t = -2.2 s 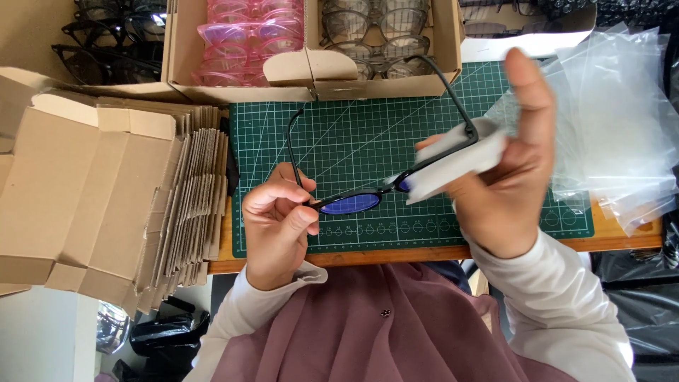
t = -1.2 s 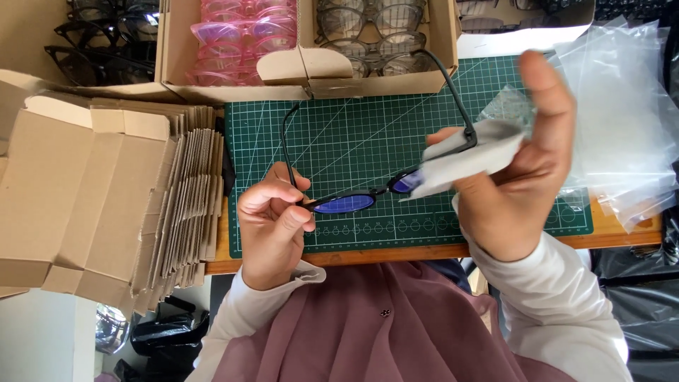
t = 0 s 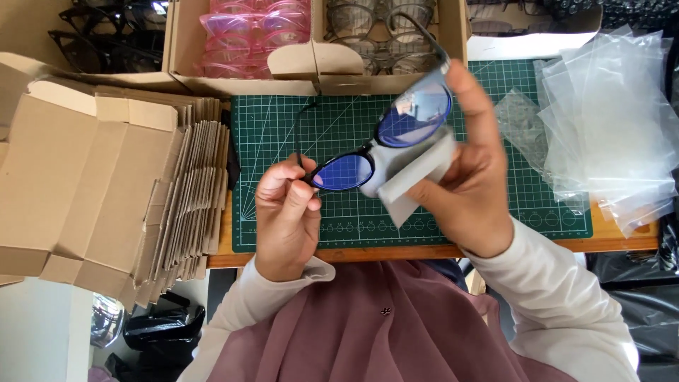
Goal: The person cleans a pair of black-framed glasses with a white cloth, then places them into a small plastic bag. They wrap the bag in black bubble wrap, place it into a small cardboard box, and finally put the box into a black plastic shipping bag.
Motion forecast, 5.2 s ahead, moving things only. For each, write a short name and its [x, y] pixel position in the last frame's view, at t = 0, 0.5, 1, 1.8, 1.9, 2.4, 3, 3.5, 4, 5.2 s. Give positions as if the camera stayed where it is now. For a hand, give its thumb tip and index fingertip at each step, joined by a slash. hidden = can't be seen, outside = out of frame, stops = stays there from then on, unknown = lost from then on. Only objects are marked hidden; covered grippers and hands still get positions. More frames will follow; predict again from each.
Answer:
black-framed glasses: [373, 144] [410, 153] [409, 149] [413, 155] [414, 154] [415, 156] [412, 155] [414, 154] [417, 158] [420, 161]
white cleaning cloth: [412, 175] [401, 177] [389, 181] [373, 180] [377, 179] [389, 178] [375, 182] [387, 174] [388, 177] [391, 178]
left hand: [302, 186]/[301, 173] [355, 206]/[346, 191] [353, 208]/[343, 196] [351, 213]/[341, 201] [355, 214]/[344, 200] [351, 213]/[341, 201] [346, 209]/[336, 197] [354, 213]/[342, 201] [354, 213]/[340, 203] [356, 217]/[344, 207]
right hand: [392, 182]/[456, 72] [389, 179]/[440, 87] [363, 204]/[385, 104] [363, 206]/[405, 90] [369, 197]/[419, 85] [399, 177]/[429, 86] [363, 205]/[381, 108] [387, 184]/[404, 101] [390, 183]/[418, 93] [398, 186]/[443, 75]

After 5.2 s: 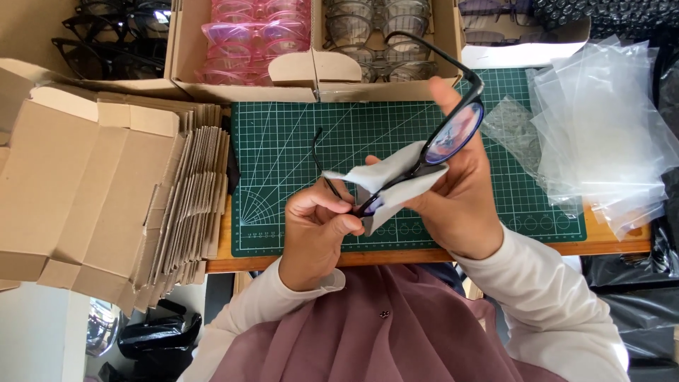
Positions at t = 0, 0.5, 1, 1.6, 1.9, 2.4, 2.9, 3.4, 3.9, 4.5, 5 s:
black-framed glasses: [418, 167] [412, 173] [411, 177] [414, 189] [434, 229] [368, 198] [354, 186] [374, 187] [376, 193] [368, 186] [378, 188]
white cleaning cloth: [390, 183] [370, 195] [383, 194] [374, 203] [393, 224] [404, 163] [418, 173] [428, 137] [538, 100] [423, 132] [529, 106]
left hand: [356, 221]/[344, 211] [348, 223]/[335, 215] [351, 229]/[333, 218] [345, 234]/[332, 223] [335, 253]/[347, 204] [241, 236]/[293, 182] [274, 189]/[267, 175] [320, 224]/[305, 213] [335, 219]/[328, 206] [317, 215]/[307, 208] [328, 209]/[317, 198]
right hand: [398, 190]/[439, 84] [365, 217]/[392, 109] [381, 205]/[416, 103] [368, 226]/[389, 132] [480, 227]/[439, 180] [398, 186]/[350, 204] [444, 196]/[447, 195] [409, 135]/[410, 101] [560, 83]/[596, 40] [409, 131]/[399, 103] [526, 98]/[590, 43]

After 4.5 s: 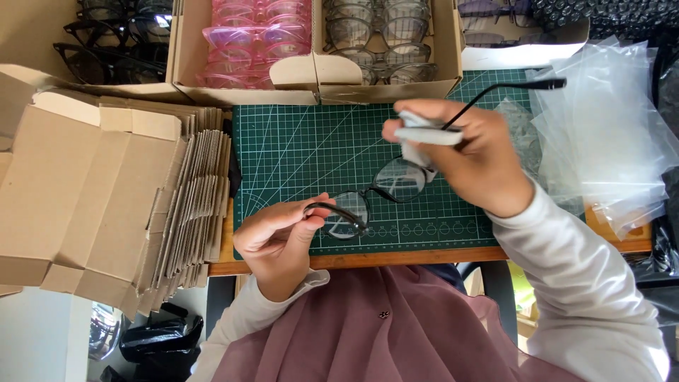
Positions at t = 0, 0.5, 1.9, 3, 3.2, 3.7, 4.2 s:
black-framed glasses: [370, 190] [380, 192] [385, 178] [371, 177] [344, 163] [370, 187] [379, 175]
white cleaning cloth: [424, 136] [534, 110] [484, 215] [398, 226] [448, 175] [423, 155] [423, 155]
left hand: [319, 219]/[309, 212] [330, 213]/[319, 202] [377, 230]/[363, 217] [330, 230]/[332, 204] [290, 195]/[284, 203] [300, 206]/[297, 203] [334, 194]/[333, 187]
right hand: [411, 135]/[401, 107] [528, 102]/[592, 48] [506, 222]/[524, 108] [412, 204]/[416, 182] [435, 170]/[431, 155] [475, 146]/[468, 116] [424, 169]/[406, 184]

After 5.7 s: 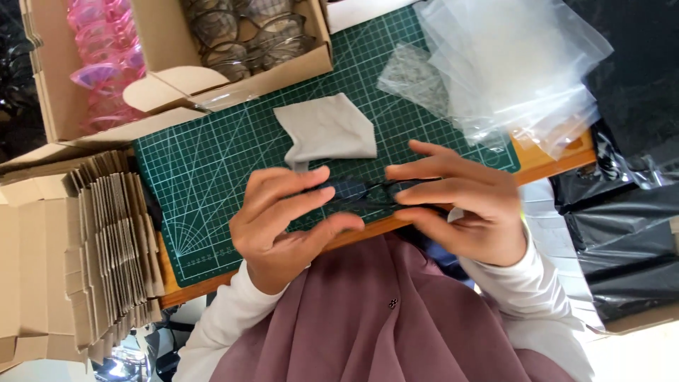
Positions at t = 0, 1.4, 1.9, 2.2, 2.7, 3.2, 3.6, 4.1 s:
black-framed glasses: [380, 193] [598, 153] [441, 147] [257, 85] [327, 14] [335, 53] [313, 77] [294, 94]
small clear zip bag: hidden [483, 118] [344, 199] [212, 171] [220, 162] [225, 189] [239, 196] [245, 198]
left hand: [365, 221]/[330, 196] [511, 153]/[487, 160] [348, 192]/[310, 134] [233, 162]/[115, 115] [186, 148]/[206, 127] [232, 168]/[219, 157] [239, 163]/[239, 145] [250, 169]/[257, 137]
right hand: [396, 214]/[401, 197] [626, 189]/[655, 192] [494, 186]/[525, 167] [293, 108]/[326, 58] [340, 59]/outside [365, 44]/[365, 18] [337, 75]/[325, 23] [317, 32]/outside

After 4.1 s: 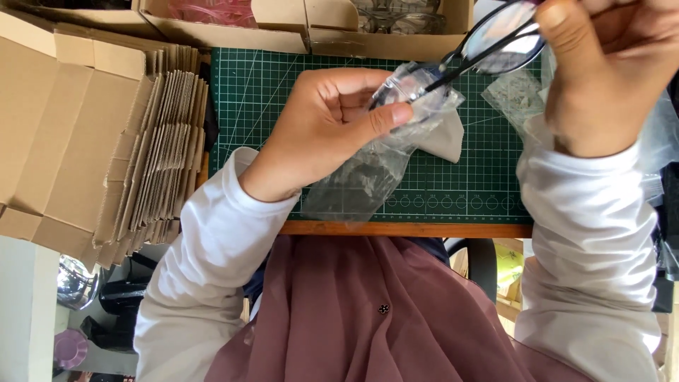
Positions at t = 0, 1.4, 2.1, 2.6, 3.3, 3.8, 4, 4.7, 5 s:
black-framed glasses: [454, 64] [389, 159] [405, 152] [416, 144] [594, 139] [635, 133] [632, 133] [466, 151] [459, 178]
small clear zip bag: [377, 146] [394, 133] [407, 144] [417, 129] [604, 114] [631, 113] [636, 113] [463, 140] [452, 155]
black bubble wrap sheet: hidden hidden hidden hidden hidden hidden hidden [389, 172] [375, 166]
left hand: [409, 118]/[420, 89] [403, 111]/[408, 87] [387, 98]/[407, 76] [398, 103]/[396, 62] unknown
right hand: [529, 10]/outside [430, 87]/[451, 45] [424, 89]/[427, 89] [455, 135]/[435, 74] outside/[621, 38] [669, 94]/[648, 59] outside/[667, 52] [475, 48]/[446, 66] [476, 87]/[419, 63]

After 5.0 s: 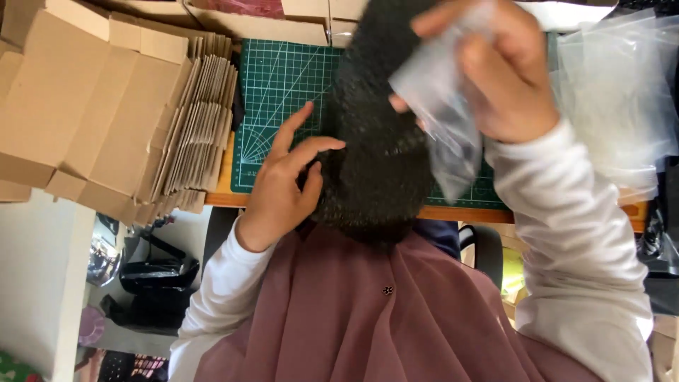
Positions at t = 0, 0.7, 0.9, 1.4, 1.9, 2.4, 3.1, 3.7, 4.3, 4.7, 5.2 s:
black-framed glasses: [451, 133] [397, 164] [391, 172] [380, 166] [365, 159] [371, 170] [380, 166] [362, 181] hidden hidden hidden
small clear zip bag: [446, 111] [386, 156] [382, 168] [373, 167] [358, 159] [362, 172] [375, 170] [356, 181] [349, 168] hidden hidden
black bubble wrap sheet: [380, 133] [379, 108] [376, 94] [376, 94] [376, 94] [376, 94] [363, 90] [347, 94] [364, 109] stops
left hand: [314, 165]/[341, 145] [337, 174]/[329, 132] [342, 213]/[326, 118] [347, 198]/[341, 155] [324, 201]/[312, 169] [321, 206]/[332, 173] [321, 183]/[331, 172] [320, 204]/[321, 179] [317, 172]/[325, 163] [327, 168]/[328, 141] [336, 201]/[331, 168]
right hand: [463, 46]/[419, 32] [361, 144]/[389, 111] [346, 166]/[384, 138] [364, 162]/[359, 129] [384, 180]/[378, 163] [381, 199]/[371, 172] [385, 115]/[371, 73] [381, 246]/[370, 195] [400, 185]/[388, 166] [417, 169]/[402, 172] [387, 210]/[400, 162]

